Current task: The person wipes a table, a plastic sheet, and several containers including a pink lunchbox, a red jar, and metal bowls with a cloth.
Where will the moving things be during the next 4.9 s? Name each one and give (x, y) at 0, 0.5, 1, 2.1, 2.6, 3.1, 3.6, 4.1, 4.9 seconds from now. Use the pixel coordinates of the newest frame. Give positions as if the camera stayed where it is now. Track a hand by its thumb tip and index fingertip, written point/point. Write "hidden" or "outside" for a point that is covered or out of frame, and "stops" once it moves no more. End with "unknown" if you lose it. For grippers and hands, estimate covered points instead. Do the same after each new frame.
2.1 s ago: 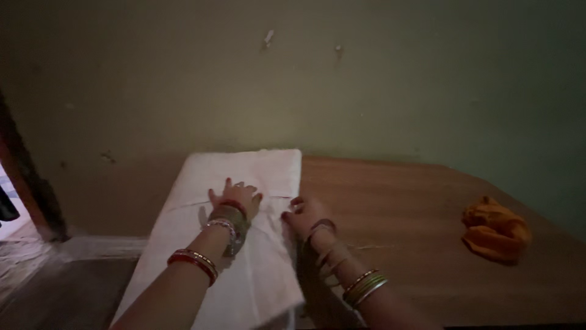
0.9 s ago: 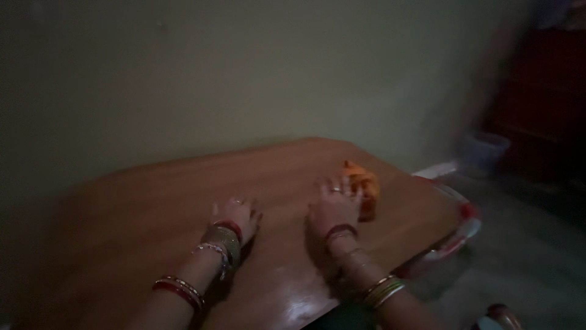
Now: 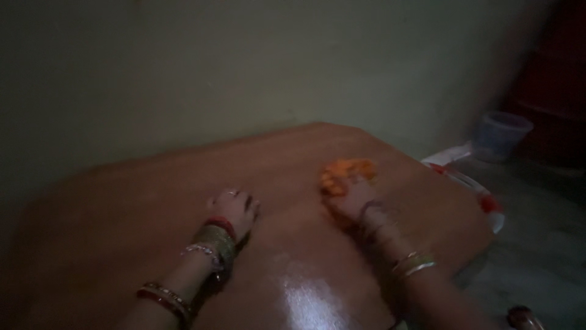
orange cloth: (346, 178) (234, 184) (338, 168) (312, 151) (228, 156) (282, 138) (238, 166) (113, 228) (141, 167)
left hand: (253, 204)/(247, 204) (207, 184)/(204, 183) (223, 172)/(213, 171) (223, 173)/(210, 160) (216, 175)/(208, 153) (209, 172)/(203, 159) (205, 171)/(197, 154) (83, 214)/(74, 195) (35, 224)/(15, 207)
right hand: (325, 201)/(337, 175) (219, 209)/(224, 184) (331, 197)/(341, 177) (309, 159)/(315, 159) (220, 167)/(220, 155) (286, 137)/(292, 139) (238, 177)/(242, 171) (112, 256)/(93, 237) (124, 180)/(148, 177)

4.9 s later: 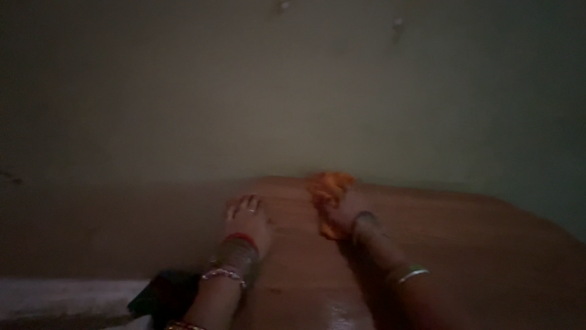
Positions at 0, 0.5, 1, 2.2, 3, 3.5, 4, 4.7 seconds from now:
orange cloth: (330, 192) (273, 185) (239, 232) (210, 299) outside outside outside outside
left hand: (269, 217)/(258, 197) (253, 217)/(249, 183) (220, 222)/(221, 196) (203, 242)/(201, 224) (197, 292)/(189, 276) (200, 320)/(200, 296) outside/(260, 316) (407, 314)/(385, 301)
right hand: (326, 201)/(339, 205) (274, 204)/(269, 188) (244, 259)/(236, 238) outside/(181, 310) outside outside outside outside

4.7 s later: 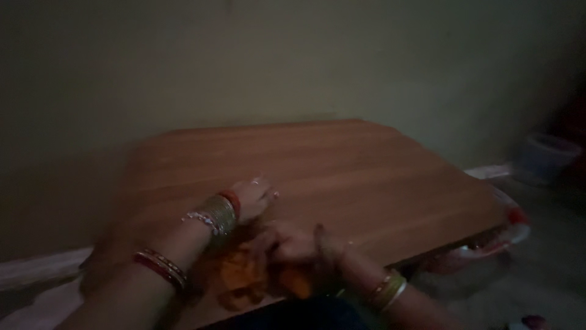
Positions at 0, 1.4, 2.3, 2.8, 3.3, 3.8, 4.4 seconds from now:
orange cloth: (250, 273) (344, 240) (478, 182) (389, 162) (354, 149) (417, 148) (322, 131)
left hand: (274, 194)/(266, 193) (363, 186)/(358, 187) (381, 168)/(377, 161) (358, 160)/(355, 157) (340, 147)/(339, 142) (321, 140)/(313, 140) (308, 143)/(307, 127)
right hand: (274, 260)/(262, 269) (349, 224)/(343, 226) (485, 184)/(491, 185) (392, 174)/(389, 169) (350, 153)/(356, 156) (412, 151)/(419, 153) (322, 137)/(321, 134)

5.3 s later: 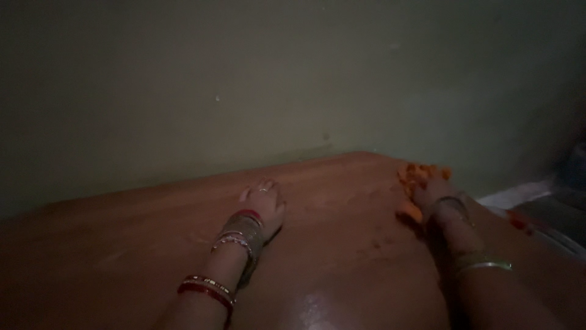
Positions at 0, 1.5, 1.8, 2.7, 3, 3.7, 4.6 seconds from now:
orange cloth: (418, 183) (300, 192) (244, 177) (247, 244) (283, 279) outside outside
left hand: (282, 202)/(275, 183) (98, 262)/(99, 243) (106, 253)/(98, 228) (46, 305)/(56, 298) outside/(40, 305) outside outside
right hand: (416, 185)/(422, 187) (301, 216)/(302, 192) (239, 186)/(253, 183) (257, 265)/(254, 258) (276, 304)/(283, 286) outside outside

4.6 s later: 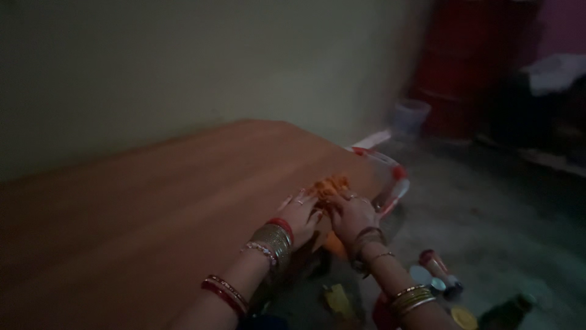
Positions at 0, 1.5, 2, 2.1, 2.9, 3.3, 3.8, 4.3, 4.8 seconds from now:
left hand: (319, 212)/(316, 193) (146, 232)/(140, 209) outside outside outside outside outside unknown
right hand: (333, 209)/(331, 202) (148, 236)/(152, 216) outside outside unknown

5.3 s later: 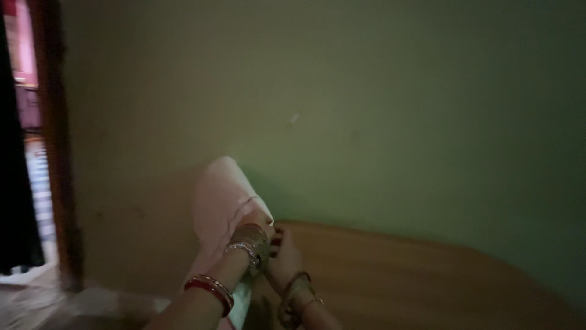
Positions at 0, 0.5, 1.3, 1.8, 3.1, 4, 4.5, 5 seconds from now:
white plastic sheet: (224, 234) (283, 235) (320, 272) (306, 286) (321, 261) (461, 265) (460, 290) (414, 294)
left hand: (269, 227)/(266, 229) (345, 241)/(341, 243) (408, 287)/(407, 281) (316, 261)/(316, 252) (338, 236)/(332, 227) (555, 284)/(542, 260) (567, 318)/(554, 296) (474, 306)/(452, 283)
right hand: (257, 250)/(273, 229) (338, 262)/(353, 243) (417, 316)/(426, 300) (307, 305)/(312, 287) (397, 247)/(395, 250) outside outside (523, 329)/(537, 316)

